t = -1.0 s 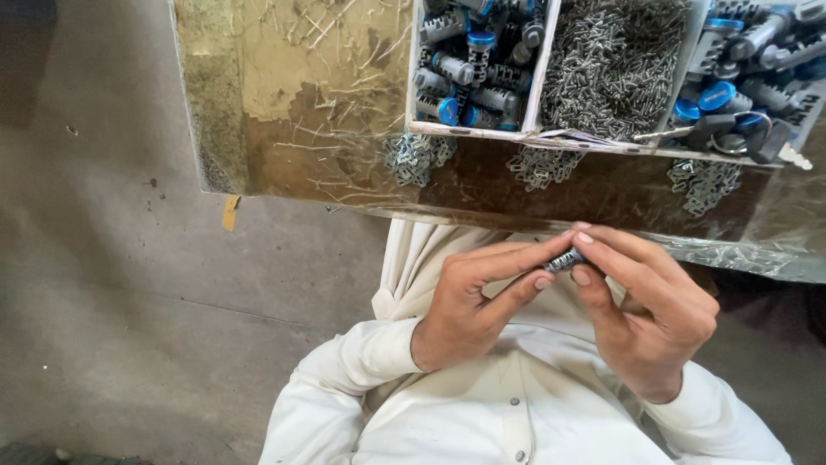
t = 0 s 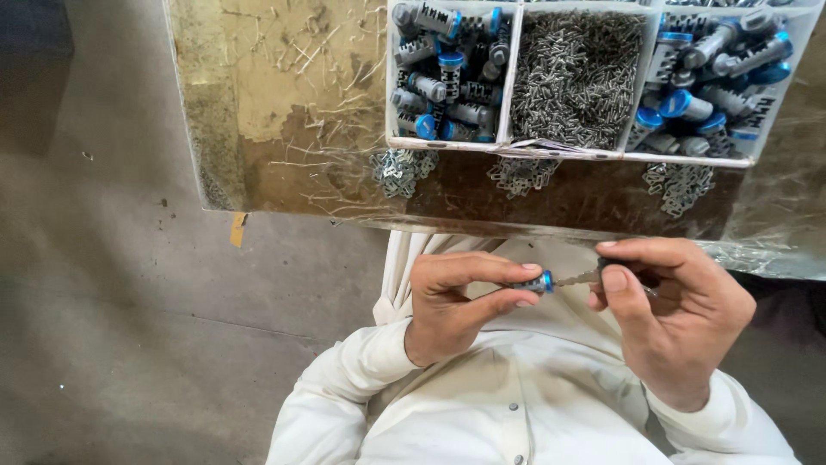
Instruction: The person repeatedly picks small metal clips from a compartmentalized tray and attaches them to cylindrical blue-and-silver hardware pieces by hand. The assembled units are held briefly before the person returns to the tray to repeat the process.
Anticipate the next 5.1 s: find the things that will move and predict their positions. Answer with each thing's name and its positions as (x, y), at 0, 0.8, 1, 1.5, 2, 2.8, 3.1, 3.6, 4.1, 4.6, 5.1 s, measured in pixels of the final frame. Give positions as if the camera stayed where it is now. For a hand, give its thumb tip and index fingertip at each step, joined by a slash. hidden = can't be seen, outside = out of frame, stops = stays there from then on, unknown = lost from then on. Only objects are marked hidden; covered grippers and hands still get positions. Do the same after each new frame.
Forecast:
bunch of black-headed keys: (604, 274) (600, 278) (580, 277) hidden hidden hidden hidden hidden hidden hidden hidden
grey lock cylinder with blue cap: hidden hidden hidden hidden (497, 220) (592, 56) (598, 55) (596, 68) (599, 76) stops
pinch of tiny metal springs: hidden hidden hidden hidden hidden (613, 114) (631, 108) (645, 115) (659, 121) (670, 115) (680, 116)
left hand: (527, 300)/(528, 273) (523, 292)/(531, 266) (521, 297)/(518, 253) (480, 262)/(487, 230) (490, 269)/(471, 197) (584, 87)/(625, 4) (586, 103)/(624, 11) (582, 110)/(619, 17) (587, 105)/(631, 25) (586, 107)/(629, 25) (587, 115)/(630, 28)
right hand: (622, 265)/(621, 252) (594, 271)/(599, 252) (552, 286)/(555, 262) (536, 175)/(542, 134) (522, 217)/(525, 190) (624, 141)/(627, 102) (611, 134)/(632, 104) (624, 116)/(647, 110) (629, 125)/(654, 117) (641, 126)/(655, 119) (661, 132)/(676, 119)

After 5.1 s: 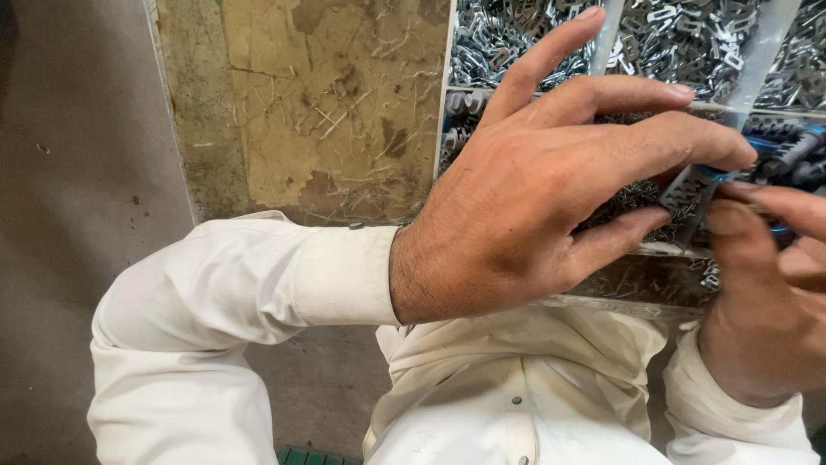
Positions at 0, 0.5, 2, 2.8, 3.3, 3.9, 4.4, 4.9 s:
pinch of tiny metal springs: (746, 200) (754, 197) (733, 219) (747, 218) hidden hidden hidden hidden
right hand: (719, 212)/(738, 197) (723, 219)/(740, 203) (707, 225)/(716, 220) (721, 230)/(722, 223) (696, 222)/(699, 229) (718, 232)/(734, 226) stops

